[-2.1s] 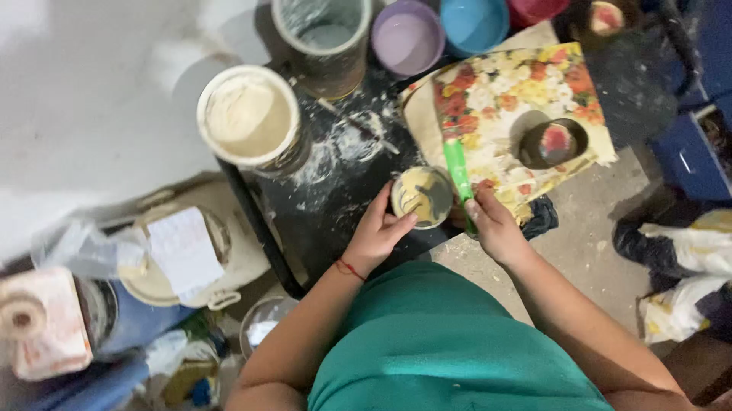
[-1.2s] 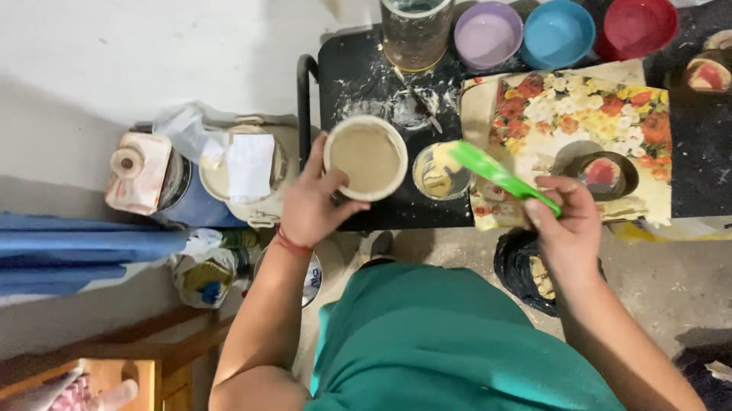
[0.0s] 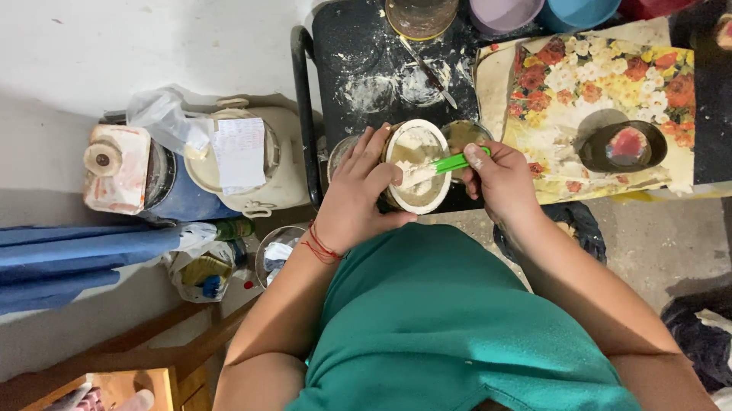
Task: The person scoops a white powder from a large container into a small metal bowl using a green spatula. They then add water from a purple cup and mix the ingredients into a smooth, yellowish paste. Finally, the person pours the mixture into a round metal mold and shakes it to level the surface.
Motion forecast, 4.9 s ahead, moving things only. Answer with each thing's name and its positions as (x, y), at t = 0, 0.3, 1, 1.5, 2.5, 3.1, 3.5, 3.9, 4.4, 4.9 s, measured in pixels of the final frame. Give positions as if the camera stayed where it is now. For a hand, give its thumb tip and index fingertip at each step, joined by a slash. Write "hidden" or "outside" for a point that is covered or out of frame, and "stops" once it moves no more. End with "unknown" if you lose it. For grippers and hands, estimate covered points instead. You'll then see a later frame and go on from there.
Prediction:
green plastic spatula: (444, 166) (480, 153) (493, 156) (439, 168) (503, 146) (432, 175) (445, 171) (520, 137) (492, 166) (446, 156)
left hand: (417, 218)/(396, 181) (419, 213)/(396, 177) (411, 212)/(384, 176) (416, 219)/(401, 183) (399, 207)/(375, 176) (419, 219)/(401, 183) (419, 220)/(398, 185) (403, 203)/(375, 173) (401, 209)/(373, 178) (418, 219)/(391, 184)
right hand: (470, 146)/(464, 151) (522, 135)/(511, 139) (505, 168)/(502, 153) (456, 151)/(450, 156) (523, 173)/(520, 162) (448, 162)/(442, 163) (468, 156)/(464, 156) (560, 126)/(550, 125) (506, 170)/(502, 166) (465, 165)/(457, 151)

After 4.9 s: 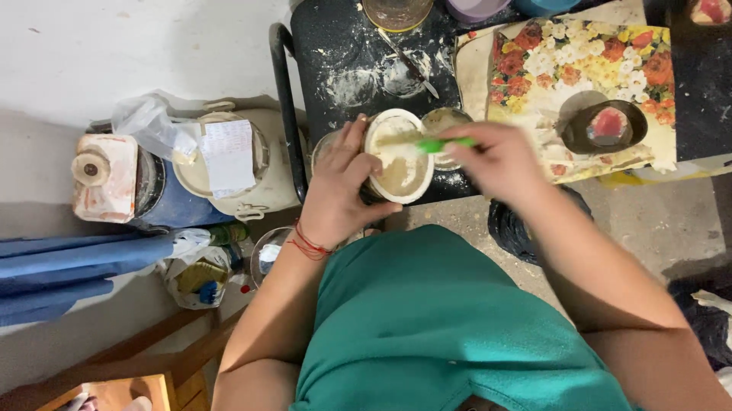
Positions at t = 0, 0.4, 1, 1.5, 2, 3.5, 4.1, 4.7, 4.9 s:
green plastic spatula: (429, 145) (425, 158) (498, 128) (474, 152) (468, 175) stops
tall white-rimmed powder container: (390, 156) (390, 156) (377, 145) (331, 114) (305, 25) (309, 34) stops
purple plastic cup: (477, 5) (477, 5) (477, 5) (477, 5) (477, 5) (497, 115) (496, 113) (503, 81) (492, 12)
left hand: (404, 208)/(375, 174) (405, 205)/(378, 172) (385, 191)/(355, 160) (338, 152)/(306, 132) (317, 58)/(286, 48) (409, 198)/(409, 170) (404, 205)/(405, 177) (396, 203)/(397, 181) (384, 203)/(387, 184)
right hand: (447, 152)/(438, 138) (440, 143)/(435, 142) (520, 130)/(518, 125) (500, 138)/(486, 157) (478, 55)/(493, 30) (508, 157)/(519, 146) (510, 154)/(517, 145) (517, 125)/(530, 110) (489, 58)/(506, 52)

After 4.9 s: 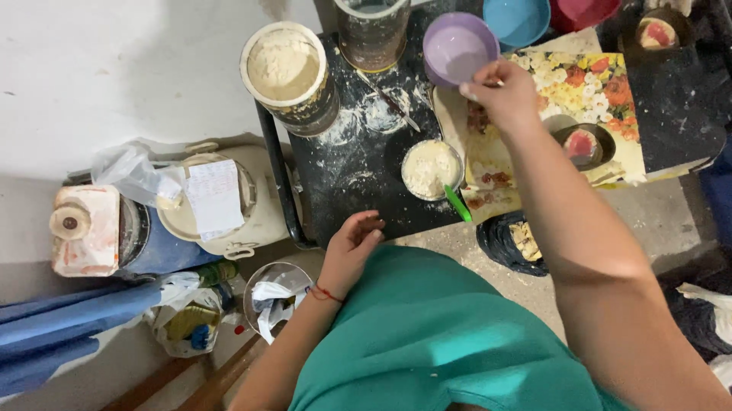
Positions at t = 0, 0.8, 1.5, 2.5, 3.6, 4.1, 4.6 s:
green plastic spatula: (453, 199) (457, 202) (459, 191) (464, 177) (453, 180) (455, 180) (451, 175)
purple plastic cup: (461, 50) (444, 37) stops
left hand: (377, 233)/(378, 215) (426, 212)/(406, 143) (443, 208)/(420, 147) (443, 210)/(420, 149) stops
right hand: (463, 90)/(478, 85) (443, 210)/(441, 188) (441, 194)/(435, 188) (445, 182)/(438, 178) (438, 186)/(432, 181) (433, 187)/(433, 183) (428, 186)/(427, 180)

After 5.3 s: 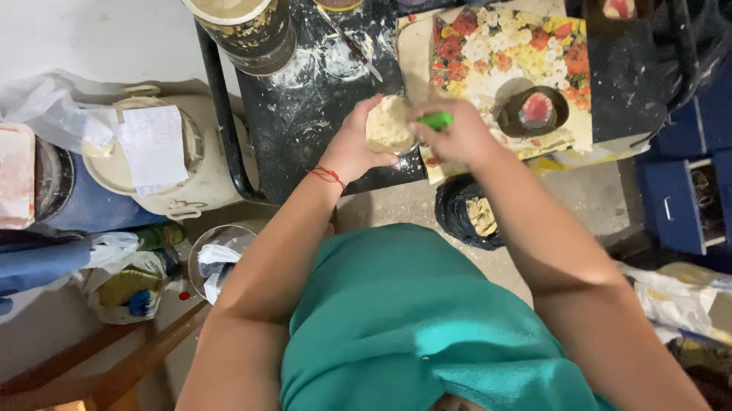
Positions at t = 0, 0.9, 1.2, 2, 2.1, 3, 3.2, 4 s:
green plastic spatula: (430, 120) (434, 107) (429, 101) (419, 86) hidden hidden hidden hidden
small metal bowl: (391, 126) (386, 127) (390, 138) (392, 120) (394, 114) (446, 145) (457, 154) (458, 138)
left hand: (396, 163)/(378, 102) (375, 157)/(359, 104) (361, 91)/(401, 105) (370, 99)/(395, 80) (369, 95)/(386, 75) (418, 115)/(437, 106) (432, 118)/(452, 113) (435, 105)/(453, 101)
right hand: (411, 128)/(410, 122) (425, 115)/(422, 104) (394, 113)/(400, 117) (484, 79)/(448, 74) (453, 117)/(463, 121) (500, 155)/(511, 173) (505, 137)/(510, 155) (506, 156)/(510, 166)

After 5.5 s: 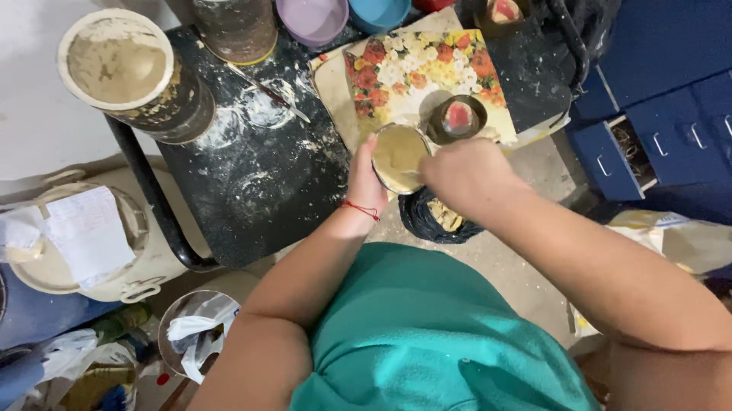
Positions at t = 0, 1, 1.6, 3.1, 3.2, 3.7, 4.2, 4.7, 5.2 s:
green plastic spatula: hidden hidden (472, 169) (468, 151) (462, 163) (435, 175) (448, 146) (444, 168) (469, 154)
small metal bowl: (401, 159) (411, 159) (411, 160) (419, 157) (414, 150) (442, 195) (446, 175) (436, 160) (437, 161)
left hand: (376, 133)/(387, 127) (384, 136)/(397, 132) (379, 133)/(401, 132) (376, 128)/(409, 125) (375, 128)/(396, 121) (423, 145)/(438, 162) (428, 147)/(447, 146) (421, 139)/(427, 122) (409, 139)/(422, 128)
right hand: (440, 167)/(445, 181) (446, 156)/(453, 156) (496, 178)/(485, 171) (494, 166)/(487, 157) (473, 184)/(473, 175) (453, 163)/(442, 163) (493, 132)/(468, 126) (450, 169)/(471, 176) (496, 155)/(500, 170)

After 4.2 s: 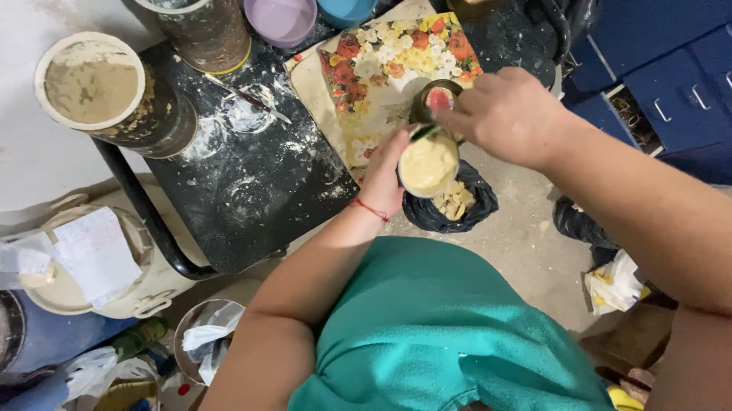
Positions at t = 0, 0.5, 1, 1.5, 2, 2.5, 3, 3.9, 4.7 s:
green plastic spatula: (424, 132) (426, 154) (449, 138) (467, 123) hidden hidden hidden (451, 111) (505, 100)
small metal bowl: (428, 162) (417, 148) (421, 149) (443, 145) (466, 150) (452, 141) (424, 128) (413, 120) (428, 107)
left hand: (405, 135)/(427, 132) (398, 128)/(405, 111) (391, 130)/(403, 118) (413, 127)/(429, 117) (435, 134)/(449, 121) (420, 125)/(434, 115) (393, 106)/(409, 101) (381, 93)/(403, 88) (394, 87)/(410, 79)
right hand: (468, 114)/(442, 110) (431, 155)/(454, 160) (477, 137)/(482, 151) (490, 118)/(500, 124) (518, 135)/(527, 143) (511, 139)/(518, 154) (472, 126)/(483, 137) (463, 118)/(451, 108) (533, 104)/(529, 112)

